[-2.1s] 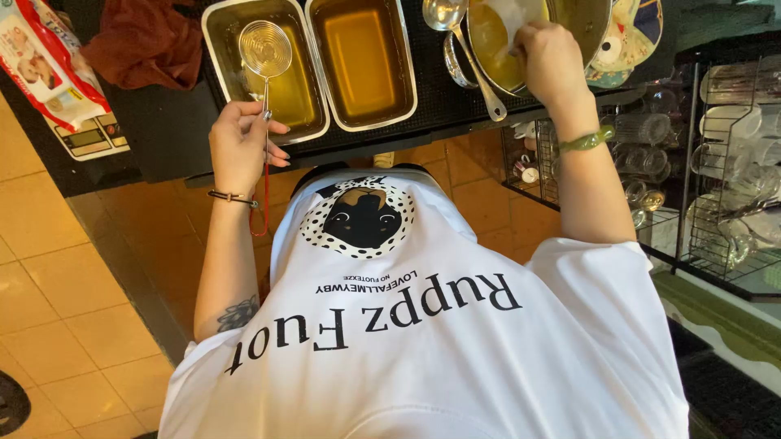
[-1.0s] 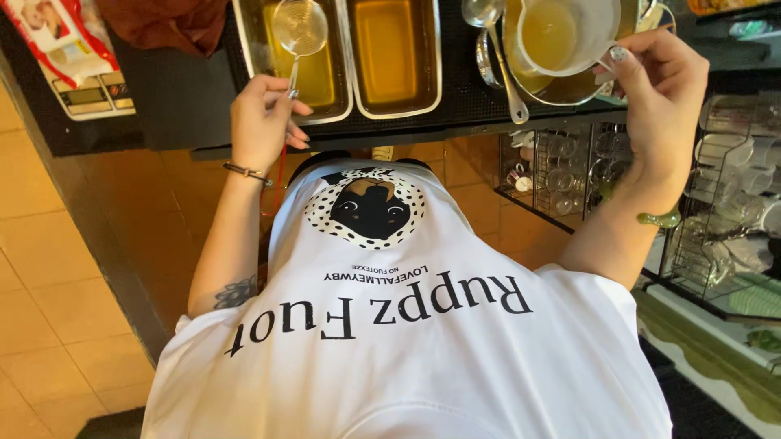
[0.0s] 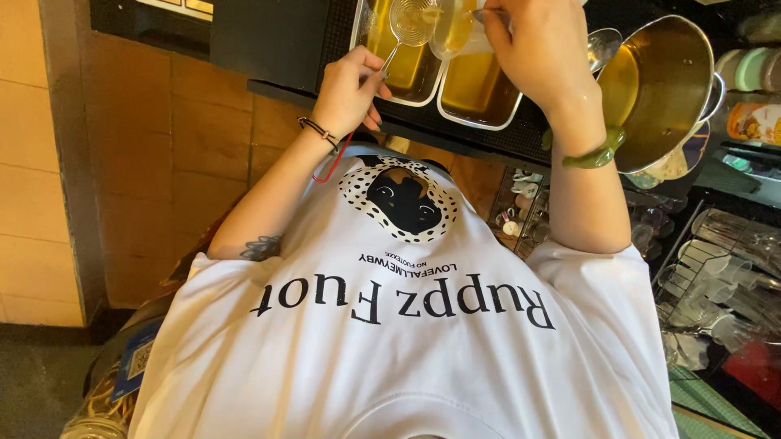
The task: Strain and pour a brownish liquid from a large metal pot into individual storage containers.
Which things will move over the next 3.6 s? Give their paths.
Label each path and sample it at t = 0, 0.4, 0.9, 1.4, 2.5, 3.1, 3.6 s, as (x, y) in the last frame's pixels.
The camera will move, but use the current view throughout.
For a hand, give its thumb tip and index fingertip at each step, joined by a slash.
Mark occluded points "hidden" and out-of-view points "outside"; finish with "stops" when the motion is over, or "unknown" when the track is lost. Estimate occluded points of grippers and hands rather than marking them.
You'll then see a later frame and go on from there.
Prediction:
clear plastic measuring jug: (458, 24) (456, 22) (449, 21) (444, 15) (627, 106) (615, 112) (644, 146)
right hand: (498, 22)/(496, 18) (486, 10)/(491, 2) (471, 23)/(470, 19) (467, 69)/(469, 63) (636, 119)/(631, 121) (638, 139)/(632, 136) (678, 178)/(677, 173)

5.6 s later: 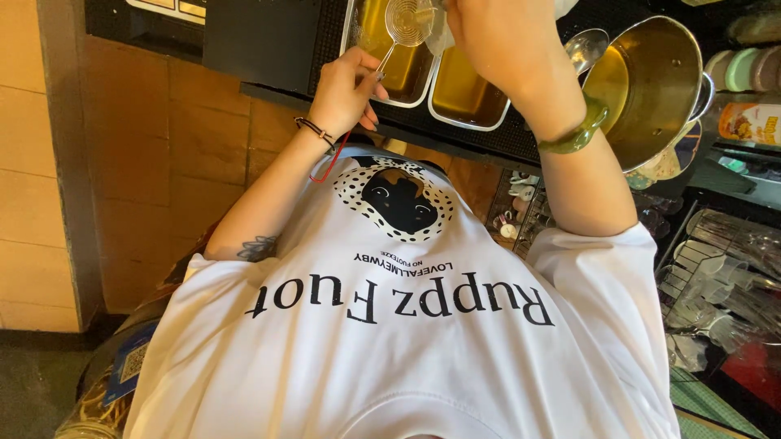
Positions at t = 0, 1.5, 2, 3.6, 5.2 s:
clear plastic measuring jug: hidden (657, 109) (608, 104) (633, 162) hidden

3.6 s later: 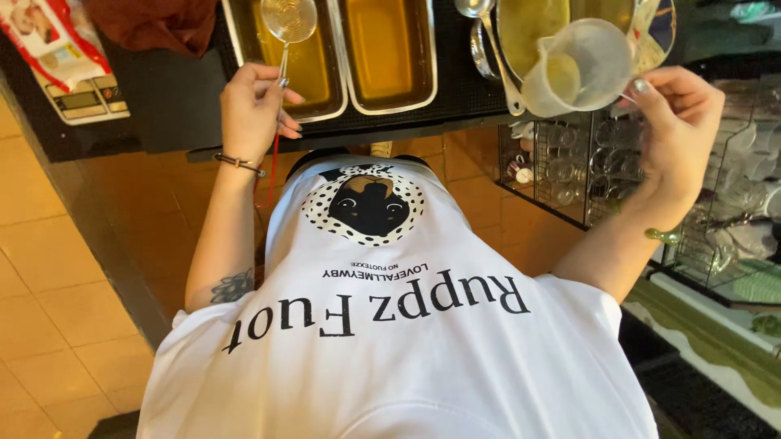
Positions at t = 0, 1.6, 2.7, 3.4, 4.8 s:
clear plastic measuring jug: (578, 68) hidden (299, 19) (563, 15) (612, 87)

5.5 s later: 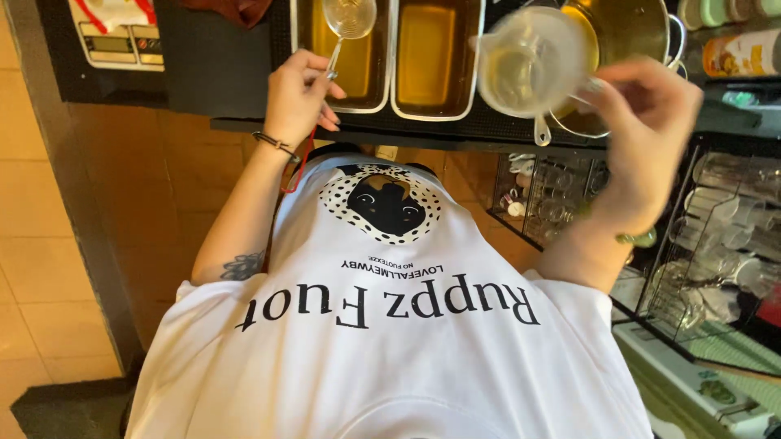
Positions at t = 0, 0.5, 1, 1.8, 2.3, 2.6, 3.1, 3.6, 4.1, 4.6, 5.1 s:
clear plastic measuring jug: (533, 61) (384, 9) (368, 9) (351, 3) outside (424, 3) (414, 18) (218, 23) (215, 59) (221, 76) (221, 76)
steel ladle: (541, 122) (541, 122) (541, 122) (541, 122) (541, 122) (541, 122) (541, 122) (541, 122) (541, 122) (541, 122) (539, 50)
left hand: (327, 74)/(330, 67) (326, 78)/(327, 74) (326, 77)/(326, 72) (330, 75)/(329, 70) (322, 76)/(325, 70) (323, 77)/(326, 71) (323, 79)/(325, 76) (324, 85)/(326, 82) (320, 101)/(332, 97) (334, 77)/(336, 67) (331, 68)/(334, 61)
right hand: (592, 83)/(596, 76) outside outside (386, 54)/(382, 42) (430, 41)/(425, 32) (436, 63)/(430, 47) (442, 36)/(443, 38) (272, 23)/(265, 10) (273, 59)/(261, 50) (623, 47)/(630, 47) (567, 123)/(541, 127)

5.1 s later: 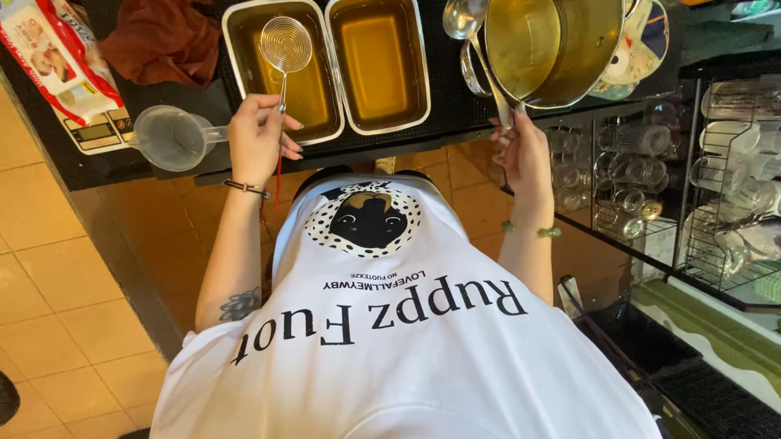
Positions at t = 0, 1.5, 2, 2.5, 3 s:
steel ladle: (476, 44) (180, 127) (188, 131) stops
right hand: (521, 108)/(498, 117) (160, 91)/(161, 63) (343, 51)/(336, 3) (586, 87)/(577, 104) (579, 82)/(570, 99)

